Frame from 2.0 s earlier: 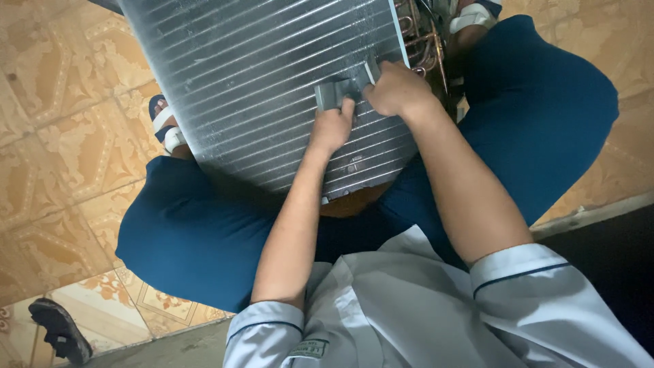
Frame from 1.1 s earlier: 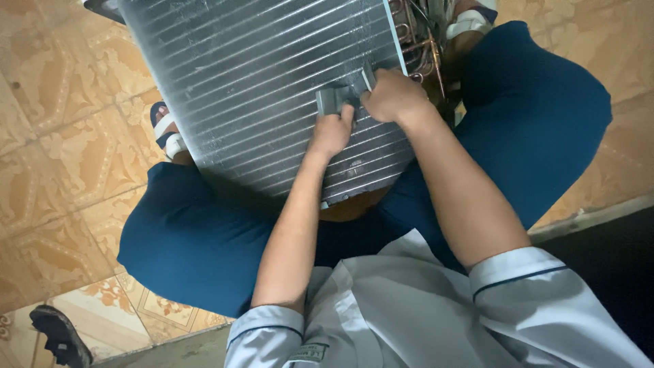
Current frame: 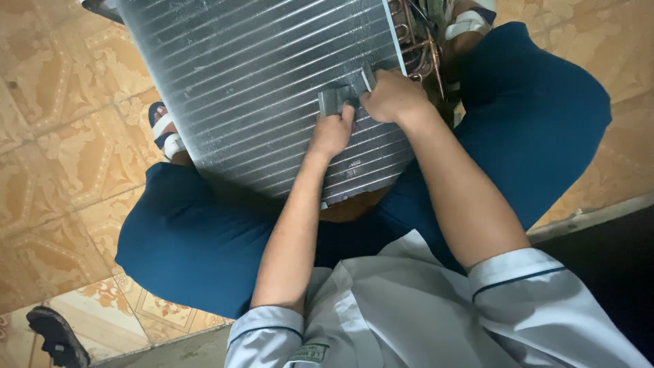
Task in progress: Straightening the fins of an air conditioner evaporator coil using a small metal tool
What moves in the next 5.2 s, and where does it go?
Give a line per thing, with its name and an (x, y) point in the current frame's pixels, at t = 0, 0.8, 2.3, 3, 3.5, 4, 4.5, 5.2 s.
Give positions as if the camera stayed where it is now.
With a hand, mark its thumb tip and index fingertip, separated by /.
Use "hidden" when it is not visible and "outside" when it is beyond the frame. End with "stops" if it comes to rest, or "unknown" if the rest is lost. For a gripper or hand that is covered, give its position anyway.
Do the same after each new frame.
flat gray metal fin tool: (334, 100) (333, 96) (345, 96) (324, 54) (313, 15) (330, 23) (330, 39) (343, 33)
gray metal fin tool with bright stripe: (363, 79) (364, 76) (362, 84) (420, 37) outside outside outside (406, 1)
left hand: (347, 104)/(352, 124) (347, 104)/(347, 117) (356, 100)/(356, 110) (341, 62)/(342, 72) (329, 17)/(332, 35) (345, 27)/(344, 22) (345, 40)/(351, 10) (358, 30)/(358, 8)
right hand: (369, 96)/(378, 91) (370, 93)/(376, 92) (366, 101)/(381, 97) (422, 53)/(409, 23) outside outside outside (399, 15)/outside

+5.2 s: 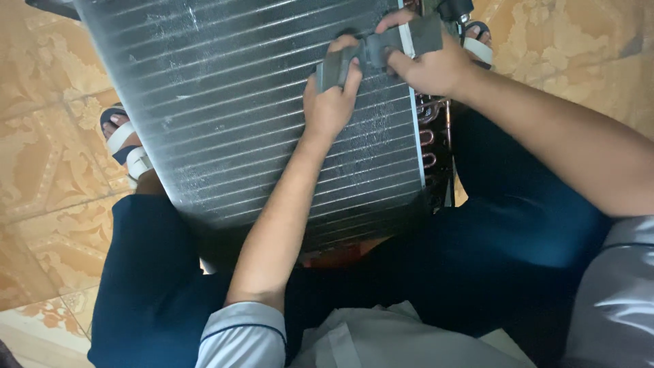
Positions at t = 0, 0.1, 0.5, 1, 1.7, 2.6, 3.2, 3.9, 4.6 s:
flat gray metal fin tool: (337, 67) (337, 67) (338, 66) (345, 65) (342, 57) (323, 58) (335, 58) stops
gray metal fin tool with bright stripe: (404, 41) (405, 41) (403, 42) (402, 44) (399, 41) (418, 22) (398, 40) (394, 43) (392, 43)
left hand: (354, 65)/(354, 43) (353, 65)/(353, 45) (353, 67)/(353, 46) (358, 68)/(355, 43) (358, 65)/(355, 49) (340, 58)/(343, 36) (351, 62)/(351, 39) stops
right hand: (396, 54)/(382, 29) (396, 53)/(382, 28) (395, 54)/(382, 30) (396, 57)/(381, 33) (385, 54)/(378, 34) (410, 38)/(397, 12) (394, 55)/(380, 33) (391, 55)/(374, 36) (389, 56)/(374, 35)

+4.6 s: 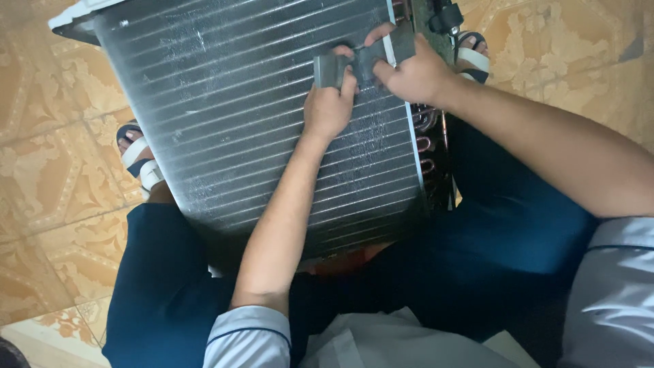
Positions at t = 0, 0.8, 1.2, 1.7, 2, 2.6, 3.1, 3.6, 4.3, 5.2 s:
left hand: (347, 74)/(348, 52) (344, 71)/(344, 50) (342, 73)/(346, 54) (349, 70)/(345, 57) (343, 68)/(346, 50) (344, 72)/(346, 49) (349, 80)/(346, 52) (349, 83)/(347, 52) (347, 83)/(343, 69) (351, 80)/(349, 51)

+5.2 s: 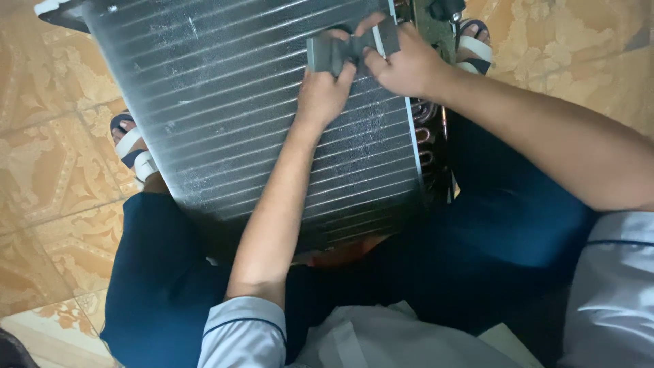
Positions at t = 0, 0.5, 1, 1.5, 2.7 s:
flat gray metal fin tool: (328, 54) (299, 50) (318, 65) (324, 68) (329, 69)
gray metal fin tool with bright stripe: (376, 40) (396, 15) (384, 34) (381, 41) (379, 42)
left hand: (346, 69)/(344, 39) (322, 58)/(317, 29) (338, 67)/(330, 41) (344, 68)/(339, 43) (348, 67)/(342, 47)
right hand: (373, 50)/(362, 32) (391, 25)/(385, 38) (378, 47)/(365, 26) (372, 50)/(363, 32) (368, 50)/(362, 33)

